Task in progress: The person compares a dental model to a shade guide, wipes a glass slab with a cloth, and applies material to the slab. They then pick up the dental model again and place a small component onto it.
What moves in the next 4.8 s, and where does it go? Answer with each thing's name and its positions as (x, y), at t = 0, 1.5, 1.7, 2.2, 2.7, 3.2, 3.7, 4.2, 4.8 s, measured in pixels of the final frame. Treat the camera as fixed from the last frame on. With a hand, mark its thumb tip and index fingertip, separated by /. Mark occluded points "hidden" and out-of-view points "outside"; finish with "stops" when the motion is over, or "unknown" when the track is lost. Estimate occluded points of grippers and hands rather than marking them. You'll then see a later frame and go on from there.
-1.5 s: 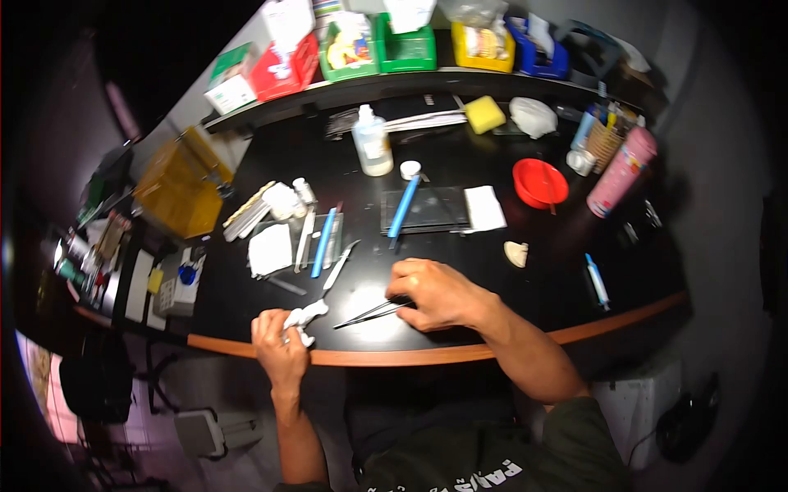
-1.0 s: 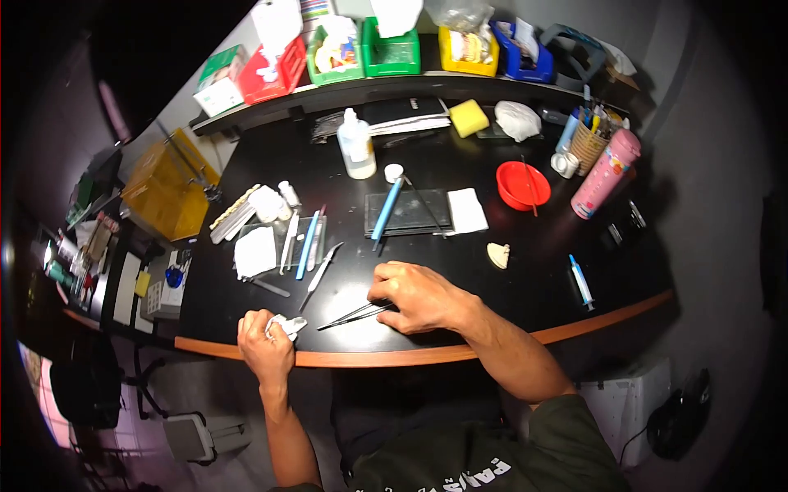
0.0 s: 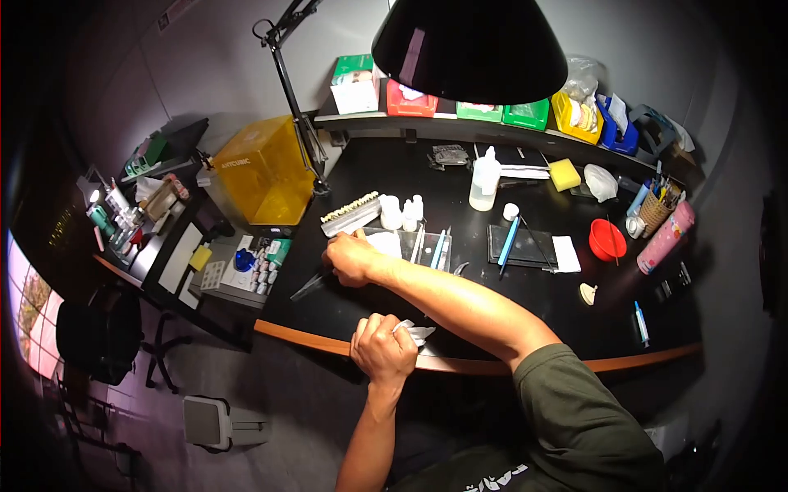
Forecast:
red-handled curved tweezers: (453, 300) (453, 300) (453, 300) (453, 300) (453, 300) (453, 300) (459, 260) (441, 210) (443, 213)
thin silver dental probe: (421, 246) (421, 246) (421, 246) (421, 246) (421, 246) (421, 246) (421, 246) (421, 246) (422, 265)
right hand: (343, 270)/(335, 267) (458, 275)/(455, 271) (433, 251)/(433, 246) (439, 241)/(436, 240) (528, 246)/(526, 242) (484, 273)/(475, 265) (477, 262)/(476, 259) (458, 222)/(457, 212) (426, 274)/(429, 238)

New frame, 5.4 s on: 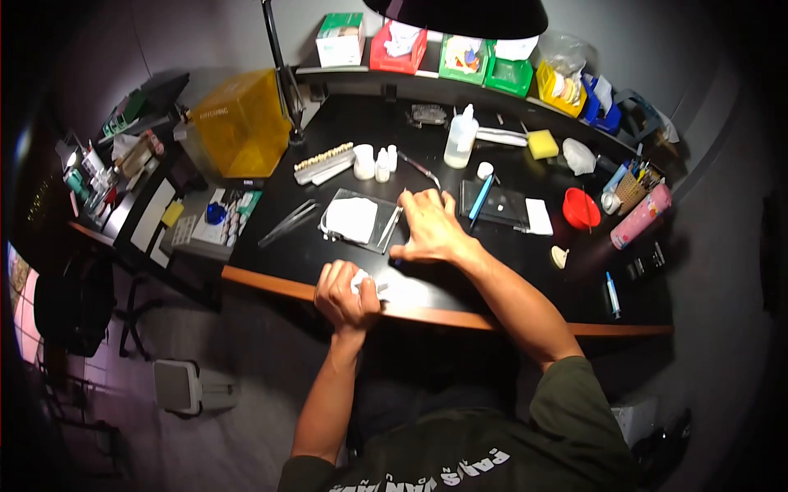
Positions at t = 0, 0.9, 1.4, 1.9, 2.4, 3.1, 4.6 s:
crumpled white tissue: (366, 284) (341, 266) (347, 261) (387, 265) (393, 241) (427, 270) (419, 267)
folded white cloth wipe: (351, 219) (404, 255) (432, 268) (437, 267) (437, 267) (444, 265) (436, 251)
clear glass slab: (376, 225) (429, 259) (456, 268) stops
blue-handled dental tool: hidden (466, 277) (497, 281) stops
silver dental spatula: (388, 226) (445, 254) (473, 264) stops
thin silver dental probe: (393, 230) (447, 265) (477, 272) stops
left hand: (366, 277)/(356, 282) (332, 265)/(339, 266) (333, 263)/(347, 269) (406, 255)/(383, 262) (406, 230)/(398, 236) (434, 273)/(430, 263) (433, 267)/(430, 262)
right hand: (398, 251)/(407, 203) (454, 294)/(461, 245) (487, 302)/(489, 254) (488, 303)/(493, 254) stops

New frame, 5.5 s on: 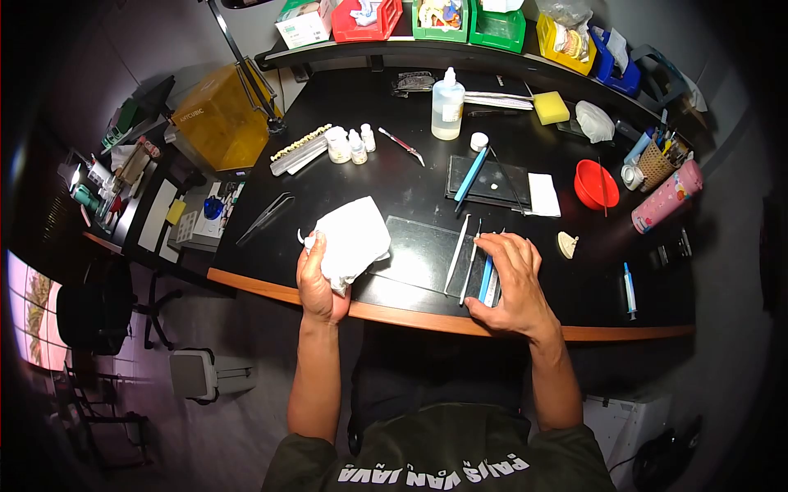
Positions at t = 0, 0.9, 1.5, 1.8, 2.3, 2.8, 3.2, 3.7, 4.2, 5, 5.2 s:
crumpled white tissue: (332, 276) hidden hidden hidden (314, 247) (309, 253) (287, 255) (296, 236) hidden hidden hidden
folded white cloth wipe: (352, 237) (360, 228) (339, 246) (338, 249) (345, 264) (343, 258) (322, 256) (320, 248) (301, 257) (352, 239) (370, 261)
dark curved tweezers: (312, 247) (312, 247) (312, 247) (312, 247) (312, 247) (312, 247) (312, 247) (312, 247) (329, 256) (346, 198) (346, 198)
left hand: (316, 235)/(334, 218) (329, 231)/(334, 223) (323, 234)/(332, 237) (323, 241)/(330, 222) (290, 236)/(325, 227) (322, 234)/(325, 248) (298, 242)/(300, 255) (306, 213)/(306, 222) (327, 245)/(307, 268) (362, 237)/(354, 230) (373, 262)/(369, 247)
right hand: (473, 302)/(480, 243) (501, 272)/(502, 239) (485, 276)/(492, 248) (502, 276)/(500, 241) (526, 263)/(524, 255) (517, 267)/(515, 262) (512, 268)/(512, 262) (519, 270)/(516, 262) (513, 269)/(512, 264) stops

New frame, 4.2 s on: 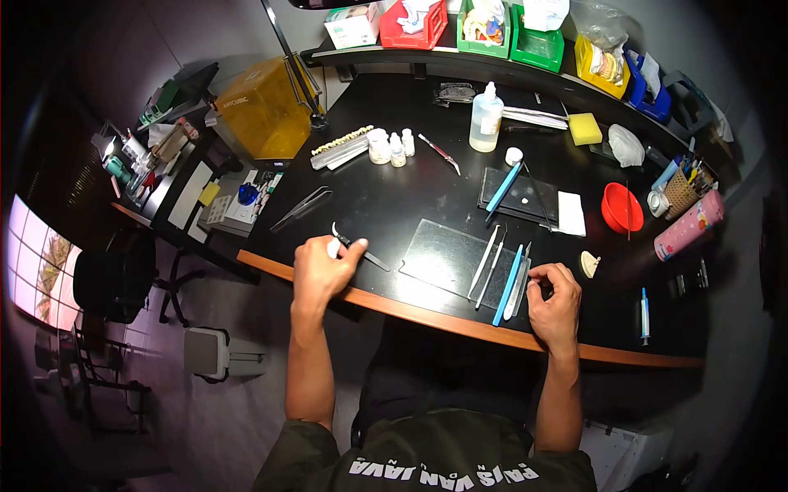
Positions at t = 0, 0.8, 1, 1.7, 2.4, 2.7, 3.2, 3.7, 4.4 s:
folded white cloth wipe: (334, 248) (385, 237) (400, 260) (432, 288) (431, 213) (424, 235) (367, 254) (313, 242) (304, 241)
clear glass slab: (462, 266) (462, 266) (462, 266) (488, 280) stops
dark curved tweezers: (361, 251) (382, 197) stops
left hand: (360, 239)/(338, 259) (395, 236)/(387, 228) (403, 260)/(400, 246) (435, 295)/(429, 270) (421, 229)/(435, 202) (434, 269)/(426, 230) (411, 304)/(391, 252) (342, 270)/(317, 235) (337, 265)/(307, 234)
right hand: (535, 282)/(535, 277) (533, 282)/(534, 280) (534, 282)/(534, 279) (558, 284)/(559, 290) (558, 283)/(560, 286) (557, 284)/(558, 286) (557, 284)/(559, 286) (558, 283)/(558, 286) (427, 320)/(376, 271)

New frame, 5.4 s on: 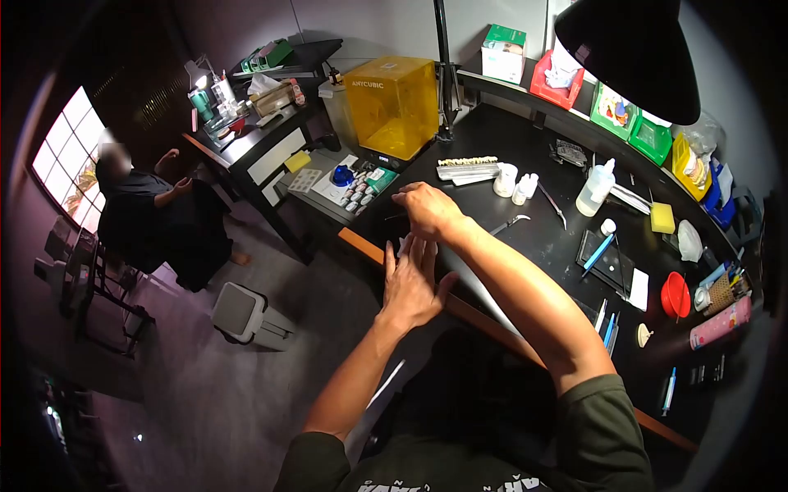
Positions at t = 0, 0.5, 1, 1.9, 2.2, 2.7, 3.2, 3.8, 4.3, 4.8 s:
long steel tweezers: (404, 214) (465, 204) (502, 212) (504, 216) (504, 216) (505, 212) (509, 211) (507, 211) (508, 210) (485, 186)
folded white cloth wipe: (409, 244) (417, 244) (482, 264) (381, 213) (454, 274) (365, 213) (447, 223) (360, 213) stops
left hand: (452, 275)/(431, 234) (453, 274)/(429, 236) (516, 308)/(501, 262) (386, 230)/(390, 215) (469, 308)/(470, 279) (366, 222)/(369, 214) (475, 254)/(460, 222) (397, 224)/(370, 205) stops
right hand: (411, 214)/(401, 204) (488, 222)/(474, 206) (514, 218)/(507, 206) (515, 230)/(513, 213) (515, 228)/(514, 212) (514, 222)/(515, 209) (512, 219)/(513, 203) (510, 219)/(513, 205) (510, 219)/(512, 204) (501, 201)/(495, 186)

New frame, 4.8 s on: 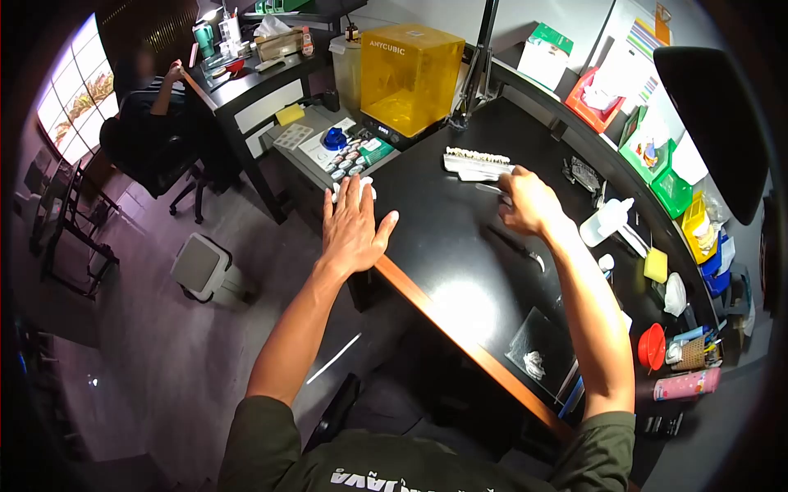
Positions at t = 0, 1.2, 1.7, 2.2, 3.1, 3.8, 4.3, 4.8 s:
long steel tweezers: (495, 189) (481, 140) hidden hidden (422, 232) (441, 246) stops
folded white cloth wipe: (355, 189) (459, 162) (449, 133) (366, 177) (295, 293) hidden hidden (350, 344)
dental shade guide: (478, 165) (491, 157) (501, 154) stops
left hand: (392, 215)/(364, 183) (488, 195)/(472, 164) (479, 154)/(460, 132) (405, 200)/(373, 170) (292, 275)/(293, 292) (316, 335)/(320, 349) (332, 327)/(334, 342) (329, 317)/(350, 338)
right hand: (510, 211)/(506, 193) (490, 167)/(483, 143) (498, 167)/(502, 142) (496, 167)/(502, 143) (440, 248)/(431, 226) (423, 374)/(425, 364) (471, 428)/(470, 419) (475, 427)/(479, 414)

